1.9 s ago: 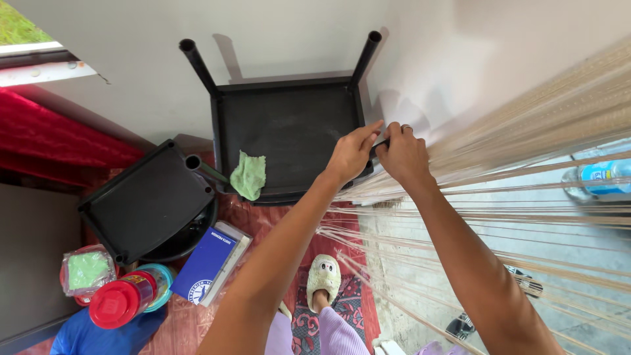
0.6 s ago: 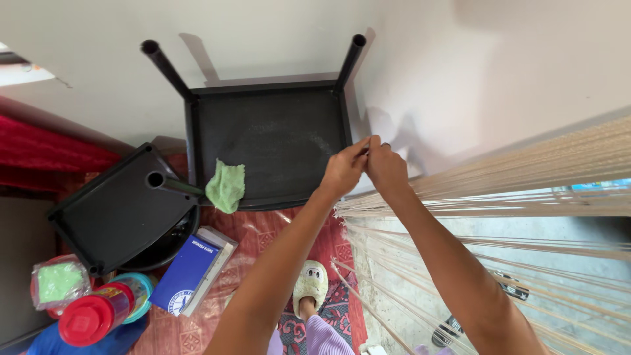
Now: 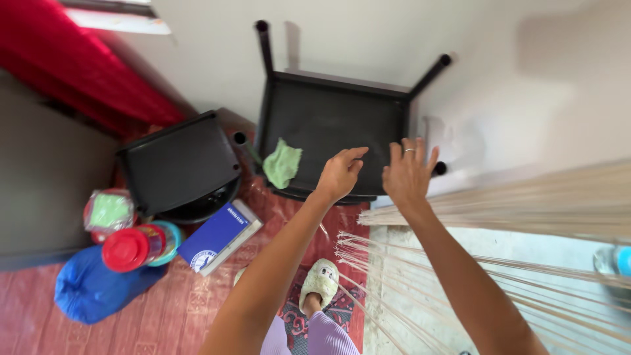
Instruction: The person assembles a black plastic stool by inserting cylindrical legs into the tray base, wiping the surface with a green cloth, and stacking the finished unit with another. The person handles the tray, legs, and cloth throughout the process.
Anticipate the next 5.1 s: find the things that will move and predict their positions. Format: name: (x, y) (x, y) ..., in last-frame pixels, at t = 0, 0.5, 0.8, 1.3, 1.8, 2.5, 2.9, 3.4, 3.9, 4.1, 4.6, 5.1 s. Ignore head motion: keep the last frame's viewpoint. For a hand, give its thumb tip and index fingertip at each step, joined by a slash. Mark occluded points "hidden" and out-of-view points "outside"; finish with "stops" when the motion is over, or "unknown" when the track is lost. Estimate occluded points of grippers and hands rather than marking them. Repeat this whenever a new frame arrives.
black plastic tray: (179, 163) (179, 163) (179, 163) (179, 163) (179, 163) (188, 166) (188, 164) (173, 161) (136, 154) (111, 149) (93, 103) (211, 77)
left hand: (360, 162)/(365, 148) (263, 166)/(266, 153) (218, 172)/(222, 158) (146, 189)/(149, 177) (173, 192)/(174, 183) (216, 195)/(216, 190) (215, 190)/(215, 188) (202, 193)/(202, 190) (163, 199)/(163, 193) (138, 204)/(139, 189) (121, 190)/(126, 170) (226, 169)/(235, 157)
right hand: (388, 169)/(395, 145) (277, 169)/(273, 149) (229, 172)/(225, 157) (181, 177)/(180, 165) (200, 173)/(199, 165) (239, 165)/(249, 150) (241, 156)/(250, 150) (235, 157)/(244, 152) (211, 154)/(223, 147) (198, 145)/(213, 137) (214, 120)/(236, 112) (326, 124)/(344, 122)

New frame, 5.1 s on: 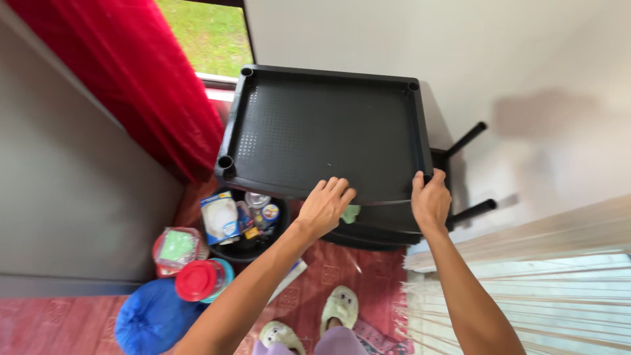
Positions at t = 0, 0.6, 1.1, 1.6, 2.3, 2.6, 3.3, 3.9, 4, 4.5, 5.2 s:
black plastic tray: (327, 133) (410, 150) (416, 154) (423, 152) (425, 157) (421, 158) (420, 162) (410, 158) (410, 160) (414, 164) (413, 159)
left hand: (341, 206)/(351, 196) (388, 205)/(399, 198) (398, 210)/(409, 206) (404, 211)/(415, 206) (409, 212)/(420, 207) (417, 219)/(423, 207) (370, 164)/(370, 159) (323, 120)/(326, 111) (324, 124)/(325, 113) (336, 128)/(338, 116) (339, 128)/(339, 114)
right hand: (419, 173)/(432, 172) (485, 198)/(496, 201) (494, 201)/(504, 202) (499, 200)/(509, 201) (499, 199)/(512, 197) (494, 194)/(502, 201) (423, 156)/(433, 141) (355, 116)/(356, 99) (357, 112)/(355, 94) (358, 110)/(349, 94) (362, 105)/(351, 92)

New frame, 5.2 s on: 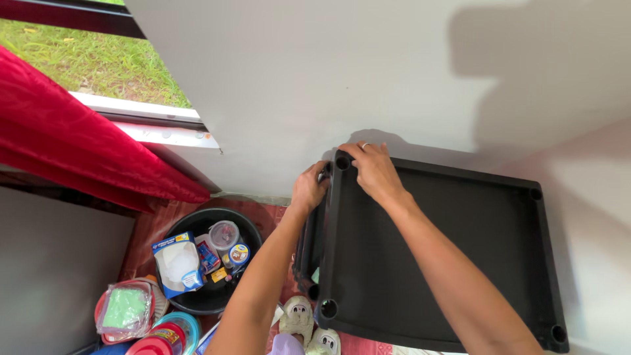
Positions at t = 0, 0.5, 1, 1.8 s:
left hand: (327, 181)/(326, 161) (327, 178)/(327, 158) (326, 178)/(328, 164) (332, 159)/(330, 150)

